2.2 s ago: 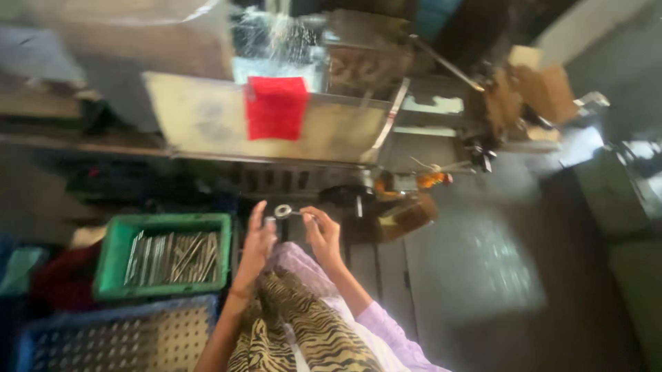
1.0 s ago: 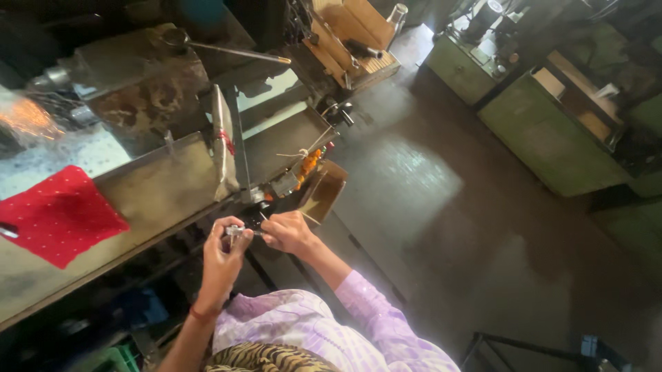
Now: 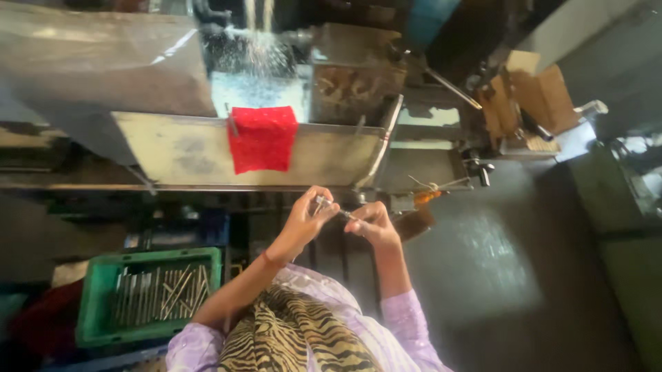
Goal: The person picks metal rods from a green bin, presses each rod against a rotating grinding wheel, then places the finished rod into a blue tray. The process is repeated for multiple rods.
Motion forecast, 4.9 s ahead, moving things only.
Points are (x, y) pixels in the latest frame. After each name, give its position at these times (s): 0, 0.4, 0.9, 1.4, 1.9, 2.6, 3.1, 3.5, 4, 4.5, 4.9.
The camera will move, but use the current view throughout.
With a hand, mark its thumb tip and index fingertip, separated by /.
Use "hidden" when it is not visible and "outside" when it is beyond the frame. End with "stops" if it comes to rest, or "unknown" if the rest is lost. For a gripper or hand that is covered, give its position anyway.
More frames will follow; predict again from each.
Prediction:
steel rod: (316, 212) (289, 188) (276, 63) (271, 63) (268, 62) (264, 53) (271, 25) (270, 36) (257, 29) (261, 23) (261, 23)
steel rod: hidden hidden hidden hidden hidden (255, 33) (267, 30) (263, 40) (242, 36) (257, 23) (306, 164)
metal ring clamp with screw: (322, 203) (302, 151) hidden hidden hidden hidden (244, 11) (241, 27) (231, 23) hidden hidden
metal ring clamp with screw: hidden hidden hidden (233, 29) (233, 29) (232, 25) (241, 17) (238, 30) (222, 30) outside (301, 160)
small hex key: (353, 217) (334, 164) hidden hidden hidden hidden hidden hidden hidden hidden hidden
long metal tailstock lever: (450, 87) (450, 87) (442, 76) (442, 80) (439, 76) (440, 82) (440, 74) (439, 72) (439, 78) (448, 83) (448, 83)
left hand: (337, 208)/(331, 203) (313, 155)/(310, 152) (261, 20)/(246, 26) (254, 19)/(242, 24) (251, 22)/(240, 24) (252, 19)/(240, 15) (268, 9)/(250, 4) (264, 17)/(243, 15) (248, 11)/(223, 13) outside/(242, 5) (316, 165)/(320, 159)
right hand: (352, 230)/(350, 229) (338, 174)/(341, 173) (460, 66)/(469, 78) (470, 73)/(471, 92) (471, 71)/(471, 90) (468, 79)/(468, 97) (473, 73)/(471, 90) (475, 69)/(470, 90) (466, 77)/(468, 93) (418, 143)/(421, 147) (396, 178)/(395, 179)

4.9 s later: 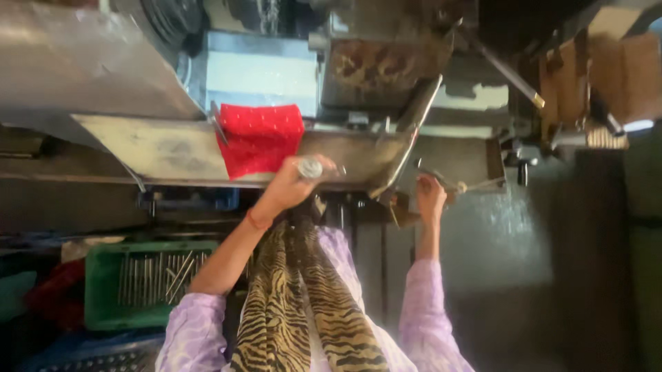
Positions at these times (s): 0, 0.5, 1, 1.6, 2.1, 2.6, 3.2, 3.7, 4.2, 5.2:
steel rod: (313, 172) hidden hidden hidden hidden hidden hidden hidden hidden (236, 210)
metal ring clamp with screw: (308, 167) (327, 205) (328, 204) (328, 204) (329, 203) (330, 201) (225, 221) (242, 200) (267, 193) (234, 208)
left hand: (326, 173)/(330, 167) (343, 198)/(335, 194) (350, 203)/(336, 194) (347, 204)/(335, 194) (347, 202)/(336, 192) (351, 198)/(339, 188) (239, 211)/(236, 214) (261, 197)/(246, 199) (283, 188)/(273, 190) (250, 193)/(251, 209)
right hand: (419, 176)/(417, 175) (363, 199)/(357, 201) (364, 183)/(364, 183) (370, 196)/(373, 199) (361, 192)/(370, 189) (366, 185)/(370, 182) (433, 200)/(429, 198) (437, 170)/(447, 162) (446, 159)/(456, 158) (313, 196)/(308, 205)

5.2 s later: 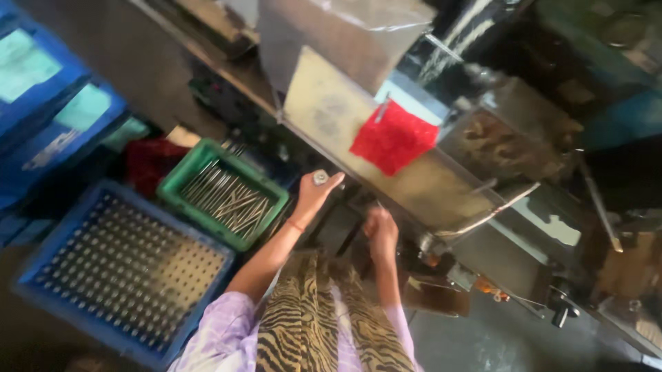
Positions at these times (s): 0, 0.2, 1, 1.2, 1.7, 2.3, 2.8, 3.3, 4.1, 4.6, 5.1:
steel rod: (321, 180) (295, 181) (231, 187) (237, 192) (245, 178) (234, 200) hidden hidden hidden hidden hidden
metal ring clamp with screw: (321, 178) (295, 180) (231, 186) (236, 192) (241, 177) (353, 221) (355, 232) (349, 241) (348, 243) (350, 242) (344, 240)
small hex key: hidden (319, 186) (276, 205) hidden hidden hidden hidden (377, 248) (380, 252) (384, 255) (386, 259)
left hand: (339, 175)/(331, 187) (311, 172)/(303, 188) (250, 171)/(244, 189) (248, 176)/(238, 192) (258, 172)/(261, 181) (244, 192)/(241, 191) (252, 195)/(254, 191) (276, 207)/(272, 206) (253, 216)/(250, 187) (252, 202)/(253, 191) (257, 208)/(254, 202)
right hand: (383, 208)/(373, 213) (333, 183)/(325, 196) (263, 172)/(256, 178) (262, 175)/(258, 182) (255, 168)/(258, 163) (367, 231)/(369, 230) (367, 242)/(369, 242) (362, 251)/(365, 249) (359, 253)/(362, 251) (361, 252)/(362, 250) (356, 250)/(359, 247)

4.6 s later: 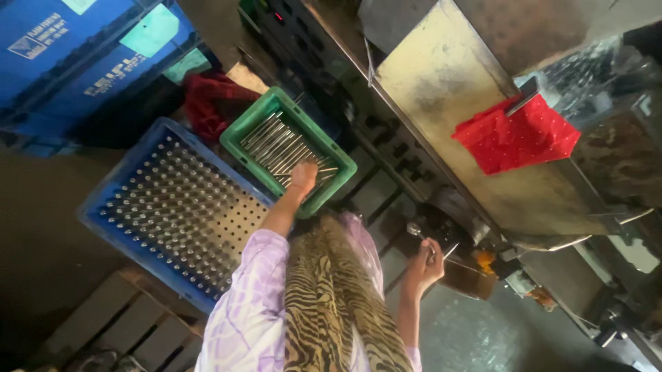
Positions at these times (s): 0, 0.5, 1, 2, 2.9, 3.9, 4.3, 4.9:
steel rod: hidden hidden hidden hidden hidden (250, 190) (400, 190) (423, 196)
metal ring clamp with screw: (414, 228) (407, 224) (407, 223) (409, 236) (398, 214) (386, 202) (407, 191) (425, 189)
left hand: (313, 164)/(315, 152) (315, 170)/(312, 162) (311, 165)/(309, 158) (330, 158)/(331, 156) (278, 185)/(276, 182) (242, 170)/(246, 174) (402, 200)/(409, 178) (431, 213)/(441, 189)
right hand: (425, 242)/(426, 240) (419, 238)/(421, 235) (418, 235)/(420, 232) (420, 249)/(420, 247) (411, 225)/(413, 221) (403, 219)/(403, 211) (428, 212)/(426, 202) (437, 219)/(418, 222)

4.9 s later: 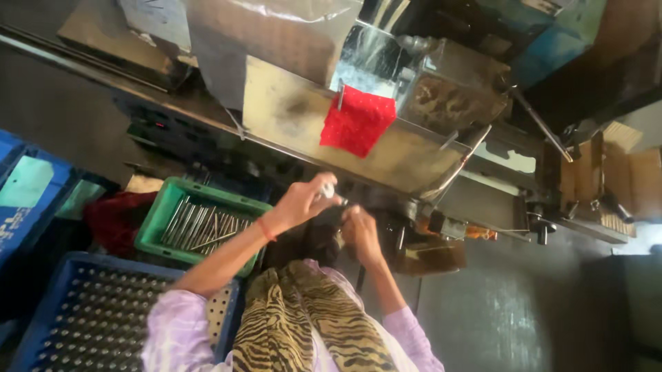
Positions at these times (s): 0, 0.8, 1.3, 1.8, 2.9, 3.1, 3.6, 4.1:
steel rod: (322, 194) (352, 183) (403, 153) (381, 171) (327, 213) (338, 202) (391, 160) (396, 72)
metal ring clamp with screw: (327, 190) (378, 158) (406, 151) (394, 153) (354, 193) (360, 180) (394, 159) hidden
small hex key: hidden (395, 180) (402, 178) (408, 176) hidden hidden hidden hidden
left hand: (336, 204)/(332, 182) (393, 164)/(388, 165) (422, 160)/(418, 155) (409, 162)/(406, 157) (362, 200)/(359, 200) (371, 189)/(368, 188) (412, 164)/(407, 158) (410, 37)/(401, 36)
right hand: (354, 210)/(344, 221) (392, 180)/(399, 180) (426, 173)/(423, 171) (409, 177)/(409, 175) (360, 217)/(374, 217) (369, 202)/(378, 198) (405, 182)/(411, 172) (556, 119)/(568, 130)

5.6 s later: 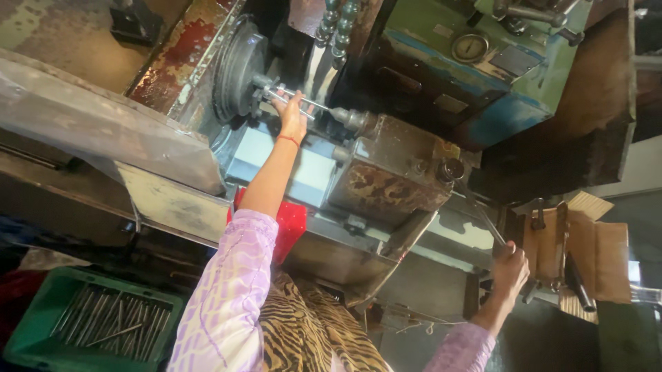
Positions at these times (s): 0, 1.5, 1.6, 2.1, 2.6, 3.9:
steel rod: hidden (177, 290) (172, 300) (167, 322) (193, 313) (178, 328)
metal ring clamp with screw: (269, 93) (193, 287) (183, 296) (195, 313) (181, 326) (164, 319)
small hex key: hidden hidden hidden (208, 317) (198, 334) (201, 319)
long metal tailstock lever: (486, 220) (472, 252) stops
left hand: (301, 85)/(281, 80) (144, 270)/(145, 258) (141, 282)/(142, 271) (119, 306)/(113, 308) (148, 295)/(144, 292) (192, 303)/(181, 321)
right hand: (514, 238)/(515, 249) (200, 281)/(206, 279) (186, 291)/(194, 289) (201, 303)/(209, 301) (193, 318)/(201, 316) (214, 315)/(205, 320)

